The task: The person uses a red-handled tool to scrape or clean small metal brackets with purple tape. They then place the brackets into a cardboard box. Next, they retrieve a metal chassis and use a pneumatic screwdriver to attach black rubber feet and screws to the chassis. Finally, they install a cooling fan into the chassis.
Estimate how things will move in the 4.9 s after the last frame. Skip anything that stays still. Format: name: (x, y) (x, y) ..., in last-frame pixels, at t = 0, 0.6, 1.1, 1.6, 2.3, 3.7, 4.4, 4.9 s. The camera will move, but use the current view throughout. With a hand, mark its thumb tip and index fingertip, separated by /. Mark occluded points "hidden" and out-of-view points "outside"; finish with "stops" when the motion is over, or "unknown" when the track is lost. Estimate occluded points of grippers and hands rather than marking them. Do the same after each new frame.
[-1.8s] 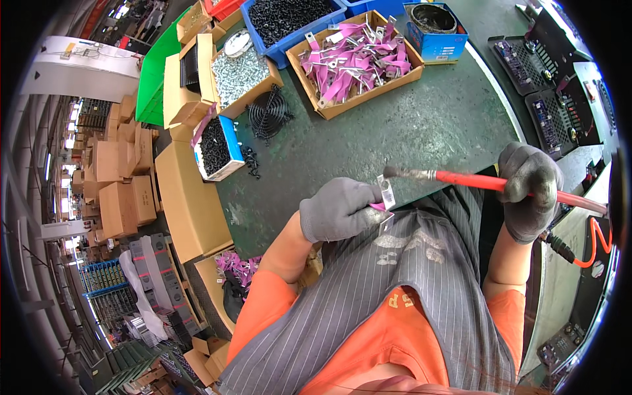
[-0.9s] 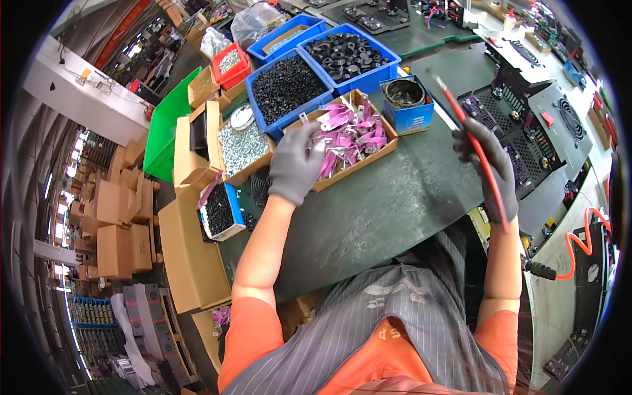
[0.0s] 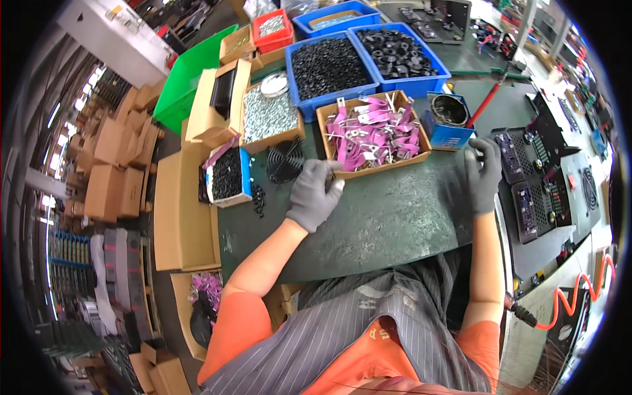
red-handled brush: (488, 98) (488, 98) (485, 95) (481, 73) (243, 11) (262, 33) stops
small blue box holding a round can: (448, 121) (450, 120) (453, 124) (456, 111) (259, 49) (265, 65) stops
shallow cardboard box of purple brackets: (373, 133) (373, 133) (373, 133) (373, 133) (373, 133) (374, 135) (395, 137) (411, 171)
left hand: (339, 182)/(337, 168) (444, 137)/(432, 77) (449, 139)/(440, 99) (456, 118)/(437, 87) (269, 46)/(252, 51) (339, 166)/(332, 161) (337, 158)/(333, 155) (334, 43)/(327, 36)
right hand: (469, 152)/(475, 141) (452, 152)/(462, 134) (453, 150)/(460, 133) (467, 149)/(465, 133) (470, 159)/(468, 143) (420, 145)/(422, 144) (452, 160)/(449, 166) (461, 186)/(457, 179)

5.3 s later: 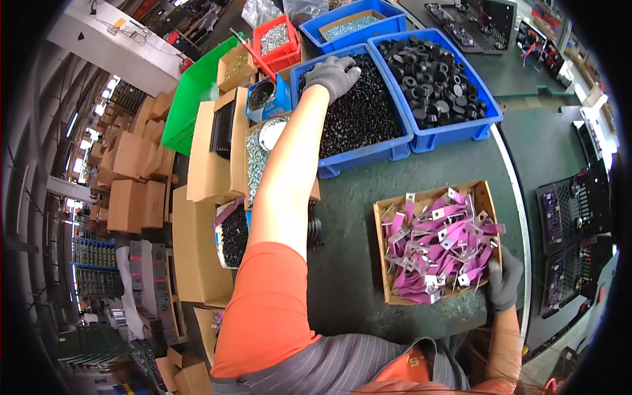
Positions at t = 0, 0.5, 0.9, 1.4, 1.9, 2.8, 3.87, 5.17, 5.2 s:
shallow cardboard box of purple brackets: (438, 243) (436, 239) (436, 238) (436, 237) (436, 239) (446, 226) (330, 62) stops
left hand: (359, 71)/(350, 62) (375, 108)/(367, 95) (345, 71)/(347, 61) (345, 91)/(336, 66) (310, 67)/(314, 57) (347, 314)/(348, 308) (355, 321)/(359, 315) (349, 301)/(353, 292) (350, 299)/(355, 291)
right hand: (493, 263)/(493, 244) (494, 256)/(492, 239) (492, 255)/(490, 242) (492, 256)/(490, 241) (493, 260)/(489, 243) (509, 253)/(504, 240) (392, 49)/(400, 51) (538, 339)/(534, 339) (540, 327)/(533, 331)

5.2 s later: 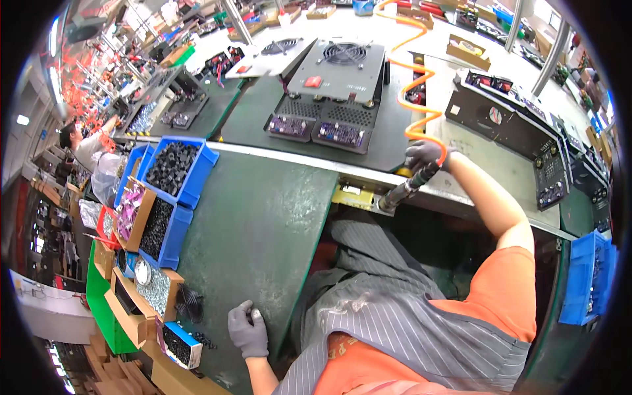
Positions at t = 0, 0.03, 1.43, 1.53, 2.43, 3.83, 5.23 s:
green pallet carrying assembled chassis: (321, 117) (321, 116) (218, 107) stops
yellow utility knife: hidden hidden (397, 142) (409, 137) (407, 138) (407, 138) hidden
handful of black and red switches: hidden hidden hidden hidden (389, 75) hidden (329, 141)
left hand: (255, 312)/(250, 305) (254, 311)/(249, 303) (248, 289)/(246, 286) (254, 262)/(252, 257) (286, 181)/(283, 174) (291, 172)/(288, 170) (285, 175)/(285, 172)
right hand: (413, 156)/(413, 160) (402, 153)/(404, 161) (414, 158)/(404, 151) (415, 162)/(407, 157) (399, 69)/(395, 71) (495, 163)/(492, 153) (332, 155)/(327, 142)

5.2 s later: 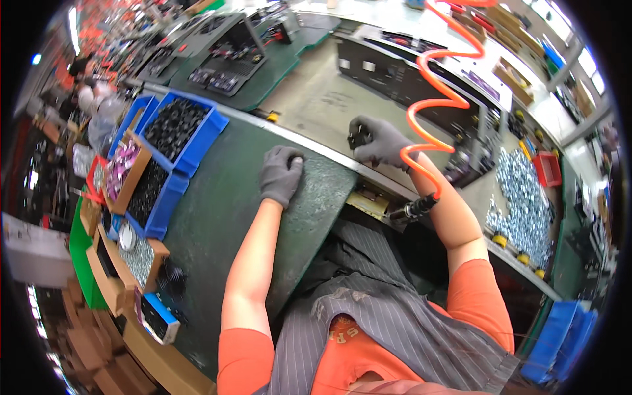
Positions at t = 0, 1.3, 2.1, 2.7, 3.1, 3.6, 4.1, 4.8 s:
handful of black and red switches: (357, 137) (438, 139) stops
gray metal chassis with fan hole: (410, 89) (384, 68) (302, 151) (262, 262) (249, 274) (228, 262) (228, 266) (231, 260)
gray metal chassis with fan hole: hidden (403, 54) (337, 130) (288, 229) (276, 236) (280, 182) (261, 210) (247, 214)
left hand: (297, 160)/(298, 157) (446, 113)/(428, 90) (306, 182)/(294, 160) (326, 320)/(315, 308) (283, 300)/(260, 275) (277, 312)/(261, 297) (299, 306)/(271, 282) (261, 274)/(243, 254)
right hand: (357, 154)/(354, 137) (444, 127)/(440, 123) (450, 117)/(449, 107) (383, 228)/(366, 228) (365, 223)/(347, 212) (347, 173)/(337, 164) (300, 214)/(297, 181) (191, 158)/(195, 138)

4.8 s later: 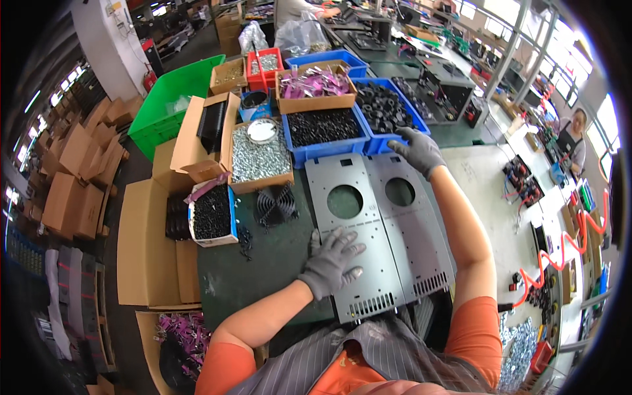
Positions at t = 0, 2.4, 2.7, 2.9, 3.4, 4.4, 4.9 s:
handful of black rubber feet: hidden hidden hidden (409, 175) (369, 241) (379, 245) (381, 245)

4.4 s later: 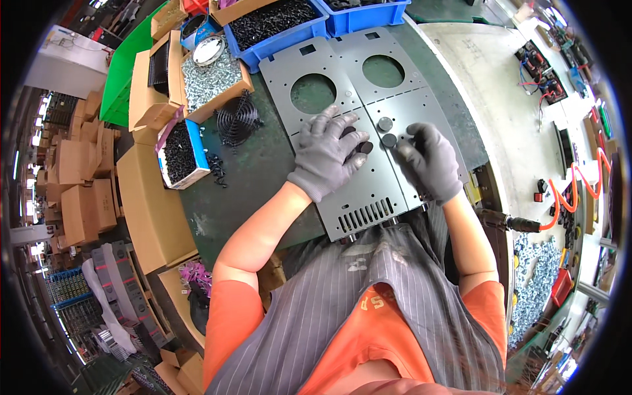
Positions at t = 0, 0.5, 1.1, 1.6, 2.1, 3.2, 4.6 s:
pneumatic screwdriver: (513, 223) (513, 223) (513, 223) (513, 223) (509, 222) (504, 215) (473, 164)
left hand: (361, 158)/(365, 137) (387, 180)/(395, 163) (408, 170)/(413, 152) (230, 91)/(227, 77) (228, 82)/(222, 71) (178, 63)/(177, 59) (303, 165)/(321, 156)
right hand: (405, 144)/(412, 133) (427, 125)/(427, 112) (392, 52)/(388, 42) (463, 145)/(442, 145) (488, 227)/(486, 222) (482, 221)/(492, 203) (467, 188)/(481, 134)

